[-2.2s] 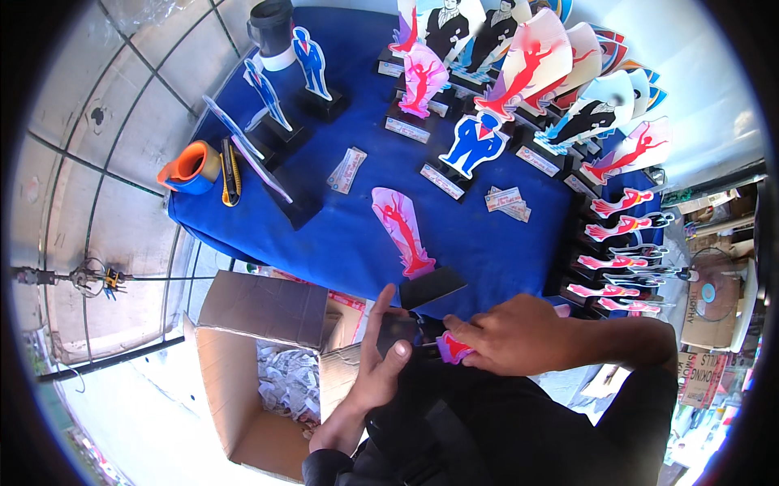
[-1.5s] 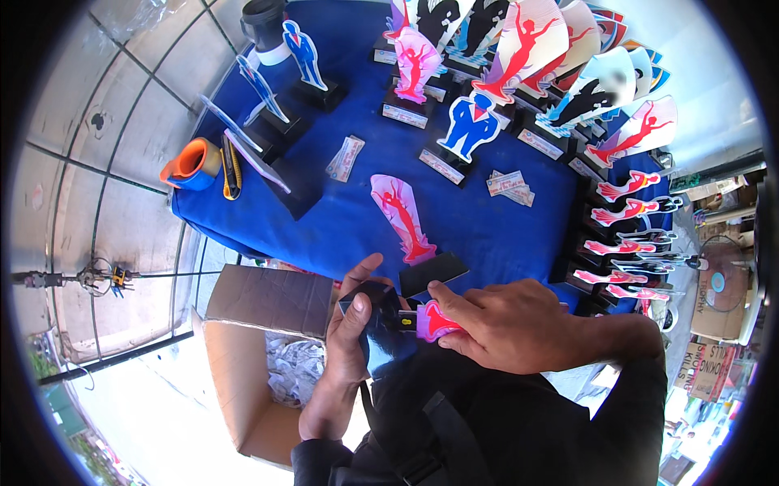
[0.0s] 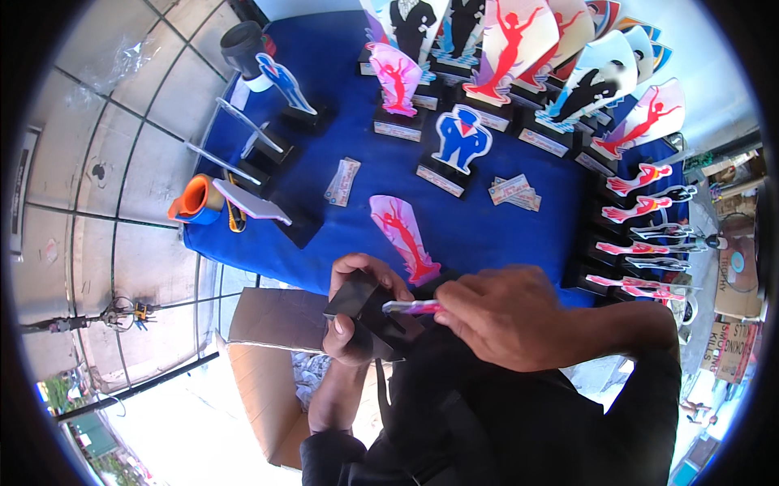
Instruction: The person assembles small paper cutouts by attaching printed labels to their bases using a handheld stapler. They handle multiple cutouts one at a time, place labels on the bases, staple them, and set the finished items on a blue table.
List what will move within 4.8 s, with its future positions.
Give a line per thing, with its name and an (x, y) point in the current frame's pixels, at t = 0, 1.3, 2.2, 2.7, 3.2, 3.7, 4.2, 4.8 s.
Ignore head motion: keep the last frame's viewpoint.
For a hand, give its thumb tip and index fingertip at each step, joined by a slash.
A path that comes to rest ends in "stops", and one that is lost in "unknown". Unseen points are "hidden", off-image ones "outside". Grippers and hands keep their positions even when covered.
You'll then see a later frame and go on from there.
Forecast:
pink dancer cutout: (421, 307) (430, 282) (411, 299) (413, 307) (410, 325) (416, 271) (420, 293) (404, 321)
black trophy base: (371, 316) (371, 311) (363, 322) (373, 334) (370, 341) (350, 321) (336, 314) (337, 328)
left hand: (333, 324)/(360, 257) (398, 300)/(382, 286) (335, 288)/(353, 290) (344, 287)/(368, 292) (363, 301)/(378, 291) (323, 313)/(333, 265) (305, 322)/(299, 253) (339, 348)/(326, 262)
right hand: (444, 324)/(454, 308) (429, 301)/(448, 274) (419, 314)/(435, 289) (438, 316)/(444, 300) (422, 336)/(441, 316) (419, 291)/(428, 245) (433, 311)/(418, 283) (411, 332)/(424, 309)

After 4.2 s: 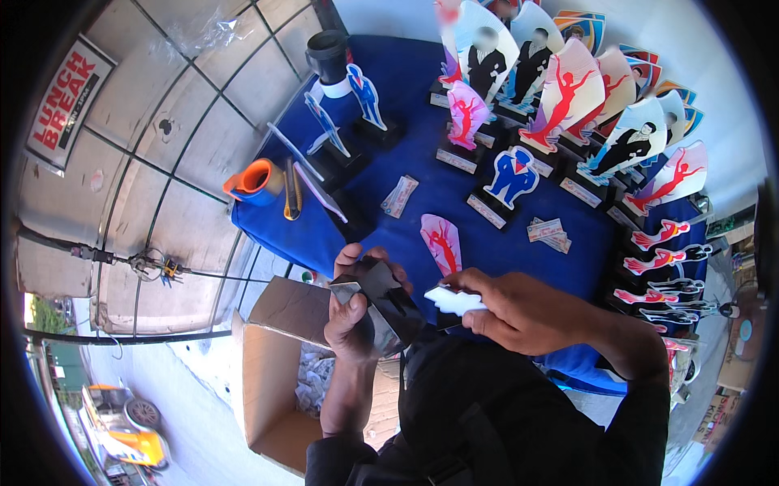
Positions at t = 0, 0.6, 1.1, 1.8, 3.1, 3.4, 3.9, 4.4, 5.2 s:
pink dancer cutout: (458, 300) (439, 323) (430, 326) (440, 324) hidden hidden hidden hidden (399, 311)
black trophy base: (381, 304) (381, 312) (380, 318) (405, 320) (422, 261) (395, 281) (418, 321) (352, 229) (355, 318)
left hand: (354, 303)/(358, 245) (385, 327)/(385, 255) (406, 339)/(396, 278) (432, 339)/(425, 295) (427, 297)/(396, 254) (410, 327)/(368, 287) (426, 366)/(377, 336) (338, 227)/(310, 190) (342, 349)/(309, 254)
right hand: (467, 317)/(457, 292) (444, 332)/(458, 315) (431, 338)/(449, 316) (443, 336)/(458, 317) (447, 298)/(434, 256) (421, 295)/(425, 264) (421, 289)/(453, 275) (390, 259)/(378, 217) (395, 315)/(435, 280)

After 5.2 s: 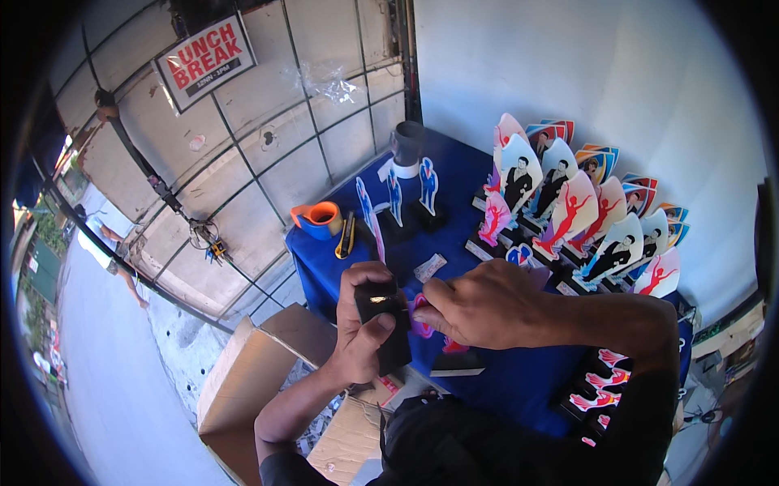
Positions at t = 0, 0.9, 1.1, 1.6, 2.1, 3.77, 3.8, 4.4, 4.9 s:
pink dancer cutout: (424, 316) (570, 373) (558, 375) (533, 374) (540, 377) (533, 366) (544, 378) (532, 361) (528, 351)
black trophy base: (383, 326) (491, 352) (506, 355) stops
pink dancer trophy on black base: (455, 352) (455, 352) (455, 352) (455, 352) (455, 352) (455, 352) (455, 352) (455, 352) (450, 320)
blue suit trophy on black base: (521, 258) (521, 258) (521, 258) (521, 258) (521, 258) (521, 258) (521, 258) (521, 258) (513, 275)
left hand: (389, 318)/(381, 263) (554, 394)/(560, 344) (579, 400)/(588, 357) (590, 382)/(586, 373) (608, 361)/(602, 355) (567, 379)/(570, 357) (558, 383)/(561, 362) (433, 448)/(427, 460) (463, 345)/(439, 301)
right hand: (422, 316)/(451, 303) (536, 370)/(542, 365) (519, 382)/(529, 378) (532, 376)/(540, 367) (548, 380)/(556, 377) (525, 377)/(531, 371) (520, 377)/(527, 370) (512, 364)/(518, 338) (504, 300)/(512, 290)

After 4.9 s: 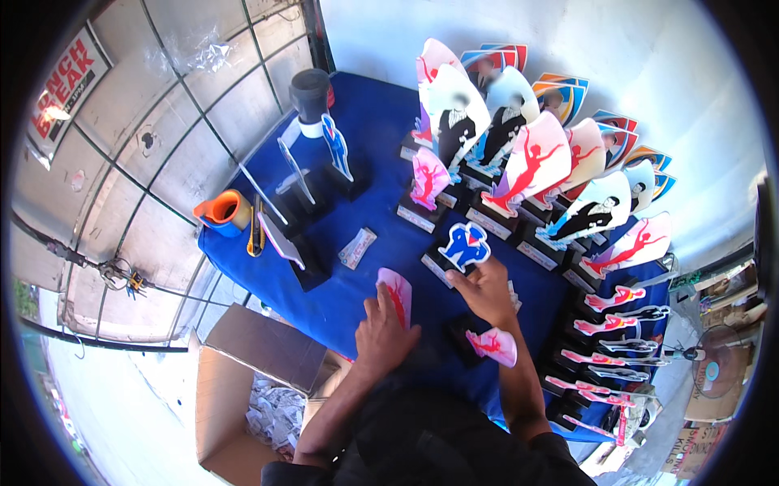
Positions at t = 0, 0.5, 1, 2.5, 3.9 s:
pink dancer cutout: (493, 345) (493, 345) (493, 345) (438, 280) (427, 295)
black trophy base: (463, 338) (463, 338) (463, 338) (432, 340) (440, 351)
pink dancer trophy on black base: (394, 304) (260, 336) (236, 281) (251, 265) (251, 265)
blue suit trophy on black base: (461, 249) (482, 212) stops
left hand: (415, 330)/(377, 284) (268, 329)/(236, 312) (228, 263)/(213, 258) (355, 263)/(349, 235) (435, 329)/(439, 303)
right hand: (455, 273)/(464, 259) (469, 224)/(470, 226) (475, 232)/(477, 232) (431, 310)/(432, 287) (513, 296)/(518, 293)

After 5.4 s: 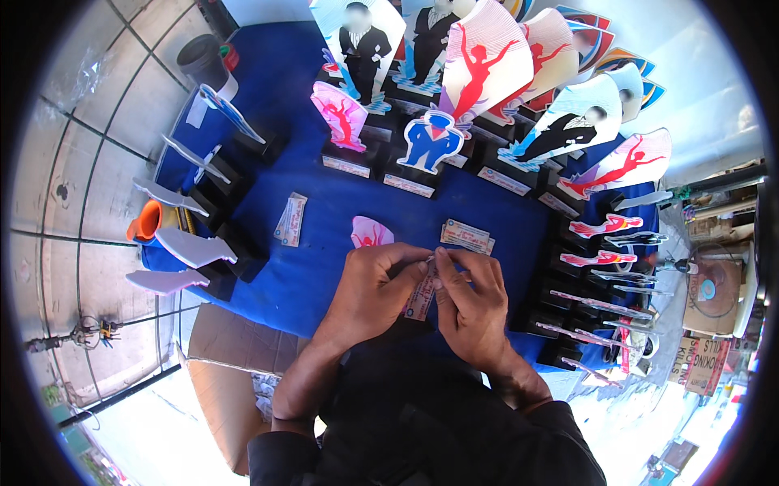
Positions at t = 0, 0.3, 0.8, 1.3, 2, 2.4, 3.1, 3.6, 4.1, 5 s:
printed label sticker: (421, 292) (421, 292) (422, 298) (417, 298) (423, 304) (424, 305) (426, 313) (425, 314) (401, 335) (400, 333)
left hand: (424, 265)/(430, 257) (422, 266)/(430, 257) (423, 271)/(431, 259) (420, 273)/(429, 265) (422, 278)/(430, 269) (421, 280)/(429, 270) (421, 281)/(431, 277) (280, 267)/(286, 268) (381, 351)/(377, 358) (379, 349)/(369, 359)
right hand: (443, 284)/(437, 252) (441, 286)/(436, 254) (439, 291)/(435, 258) (438, 288)/(439, 261) (440, 293)/(434, 267) (437, 297)/(433, 268) (437, 298)/(435, 282) (453, 319)/(459, 310) (429, 333)/(432, 322) (428, 332)/(441, 297)

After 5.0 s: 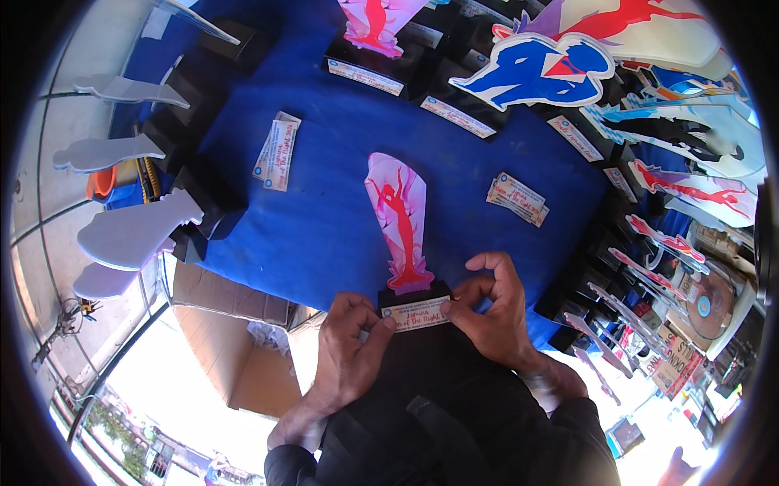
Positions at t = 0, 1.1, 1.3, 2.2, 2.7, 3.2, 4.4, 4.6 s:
pink dancer cutout: (400, 221) (400, 221) (400, 221) (400, 221) (400, 221) (572, 220) (583, 121) (583, 121)
black trophy base: (414, 301) (414, 301) (414, 301) (378, 310) (394, 309) (474, 237) (523, 138) (523, 138)
printed label sticker: (417, 315) (417, 317) (417, 316) (396, 311) (410, 307) (481, 256) (521, 151) (522, 151)
pink dancer trophy on black base: (155, 226) (155, 226) (155, 226) (155, 226) (155, 226) (155, 226) (161, 190) (156, 243)
left hand: (388, 323)/(375, 334) (389, 325)/(376, 334) (388, 325)/(377, 333) (394, 332)/(382, 289) (390, 327)/(381, 287) (367, 294)/(345, 263) (201, 195)/(157, 164) (181, 233)/(130, 221)
right hand: (448, 306)/(470, 266) (447, 306)/(467, 269) (446, 306)/(466, 270) (385, 318)/(410, 267) (407, 308)/(446, 258) (512, 235)/(510, 226) (549, 136)/(554, 128) (549, 138)/(555, 130)

